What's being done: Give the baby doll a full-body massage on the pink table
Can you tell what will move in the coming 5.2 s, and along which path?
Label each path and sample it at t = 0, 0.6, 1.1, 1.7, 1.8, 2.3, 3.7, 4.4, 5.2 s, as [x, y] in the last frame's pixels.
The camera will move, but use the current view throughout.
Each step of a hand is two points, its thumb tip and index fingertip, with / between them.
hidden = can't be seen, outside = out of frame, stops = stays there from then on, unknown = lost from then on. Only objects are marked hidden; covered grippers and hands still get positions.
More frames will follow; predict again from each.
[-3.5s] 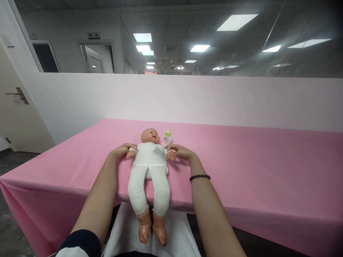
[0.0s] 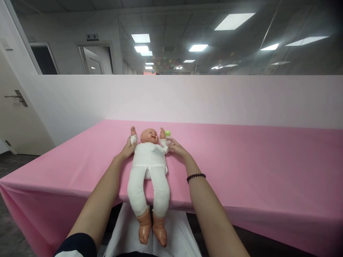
left hand: [137, 142]/[133, 135] [140, 142]/[139, 140] [134, 140]/[136, 135] [129, 158]/[131, 156] [129, 159]/[130, 157] [134, 148]/[137, 140] unknown
right hand: [166, 144]/[165, 139] [164, 145]/[164, 138] [169, 139]/[165, 134] [176, 169]/[167, 166] [176, 170]/[167, 166] [166, 139]/[163, 140] unknown

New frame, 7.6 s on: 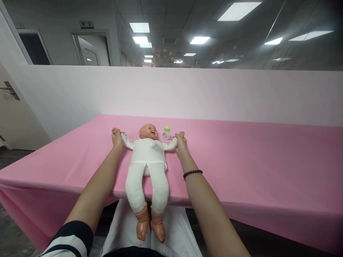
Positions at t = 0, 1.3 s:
left hand: [119, 130]/[119, 131] [111, 133]/[109, 137]
right hand: [175, 135]/[178, 134] [187, 137]/[190, 141]

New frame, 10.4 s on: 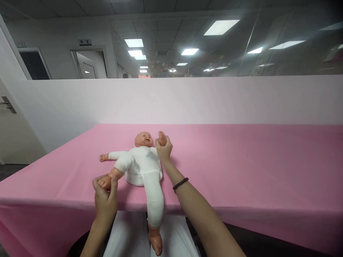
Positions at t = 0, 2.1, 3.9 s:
left hand: [115, 176]/[106, 177] [125, 164]/[116, 166] [113, 178]/[104, 181]

